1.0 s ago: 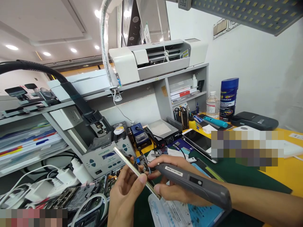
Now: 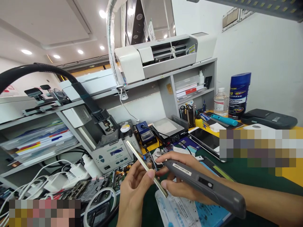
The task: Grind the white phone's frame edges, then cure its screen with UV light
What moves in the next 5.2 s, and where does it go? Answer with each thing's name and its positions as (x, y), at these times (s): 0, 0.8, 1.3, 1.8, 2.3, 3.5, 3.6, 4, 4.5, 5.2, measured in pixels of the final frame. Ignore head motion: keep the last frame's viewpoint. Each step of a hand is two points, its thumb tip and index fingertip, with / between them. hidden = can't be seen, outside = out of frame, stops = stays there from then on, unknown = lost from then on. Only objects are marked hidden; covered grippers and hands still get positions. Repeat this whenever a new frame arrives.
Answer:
white smartphone: (147, 169) (149, 171) (150, 174) (145, 170) (145, 168) (148, 161) (148, 162) (148, 177) (148, 178) (157, 182)
gray rotary grinding pen: (203, 185) (201, 183) (195, 187) (186, 189) (184, 185) (196, 170) (191, 174) (176, 192) (190, 182) (206, 190)
left hand: (150, 167)/(146, 158) (153, 171)/(148, 156) (155, 177)/(153, 158) (152, 182)/(150, 156) (154, 177)/(147, 156) (137, 160)/(141, 159) (134, 160)/(140, 159) (135, 161)/(142, 161) (137, 166)/(142, 163) (146, 172)/(147, 172)
right hand: (164, 187)/(156, 164) (163, 187)/(156, 164) (164, 188)/(154, 164) (165, 190)/(157, 168) (167, 187)/(157, 165) (163, 165)/(160, 160) (163, 168)/(159, 163) (163, 192)/(157, 180) (165, 179)/(162, 164) (178, 175)/(175, 174)

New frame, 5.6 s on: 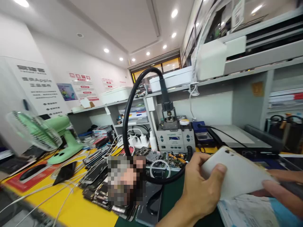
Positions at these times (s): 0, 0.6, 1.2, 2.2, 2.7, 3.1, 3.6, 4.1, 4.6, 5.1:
white smartphone: (235, 173) (233, 156) (231, 160) (249, 173) (257, 186) (257, 193) (274, 211) (280, 203) outside (286, 198)
gray rotary grinding pen: outside (289, 153) outside outside (302, 165) outside outside outside outside outside
left hand: (222, 165)/(218, 163) (208, 154)/(214, 166) (209, 154)/(226, 167) (244, 197)/(250, 186) unknown

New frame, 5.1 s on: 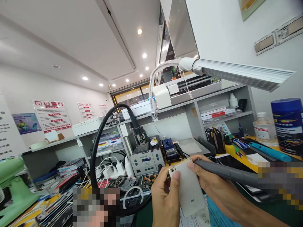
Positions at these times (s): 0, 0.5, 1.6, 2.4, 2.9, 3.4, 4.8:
white smartphone: (188, 188) (188, 194) (203, 208) (199, 207) (189, 188) (184, 186) (180, 190)
gray rotary grinding pen: (232, 173) (228, 172) (199, 168) (199, 168) (224, 177) (220, 181) (216, 187)
left hand: (179, 170)/(183, 169) (170, 169)/(179, 174) (172, 179)/(177, 174) (168, 179)/(177, 179) (169, 174)/(173, 167) (165, 174)/(170, 167) (163, 171)/(167, 168)
right hand: (190, 160)/(192, 161) (186, 162)/(186, 164) (179, 176)/(179, 186) (180, 177)/(177, 190) (188, 166)/(190, 162) (191, 174)/(193, 167) (187, 174)/(191, 170)

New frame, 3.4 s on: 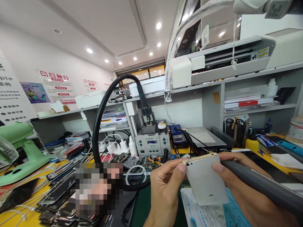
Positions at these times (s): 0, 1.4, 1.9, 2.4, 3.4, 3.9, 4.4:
white smartphone: (206, 180) (200, 184) (200, 198) (197, 189) (162, 157) (179, 162) (201, 170)
gray rotary grinding pen: (263, 185) (257, 191) (260, 188) (263, 184) hidden hidden hidden
left hand: (184, 163)/(188, 156) (180, 159)/(183, 155) (184, 164)/(187, 159) (191, 166)/(198, 169) (151, 146)/(157, 144) unknown

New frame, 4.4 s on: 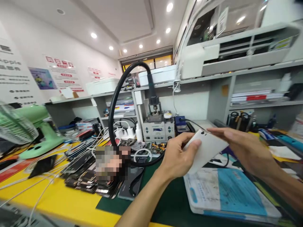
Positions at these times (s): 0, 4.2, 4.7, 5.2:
white smartphone: (205, 149) (221, 167) (219, 166) (199, 158)
right hand: (224, 130)/(210, 131) (212, 142)/(222, 159) (225, 137)/(213, 148) (211, 150)/(201, 144)

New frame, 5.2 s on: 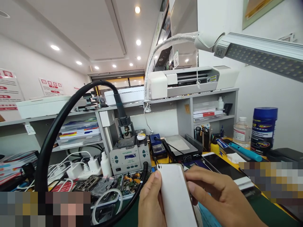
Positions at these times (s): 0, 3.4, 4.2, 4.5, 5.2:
white smartphone: (177, 199) (182, 204) (189, 204) (197, 210) (195, 186)
left hand: (163, 168)/(167, 170) (162, 180)/(170, 197) (167, 177)/(175, 198) (169, 176)/(177, 194) (194, 194)/(210, 224)
right hand: (187, 185)/(176, 178) (188, 190)/(189, 199) (187, 182)/(180, 179) (186, 171)/(185, 178) (185, 157)/(182, 161)

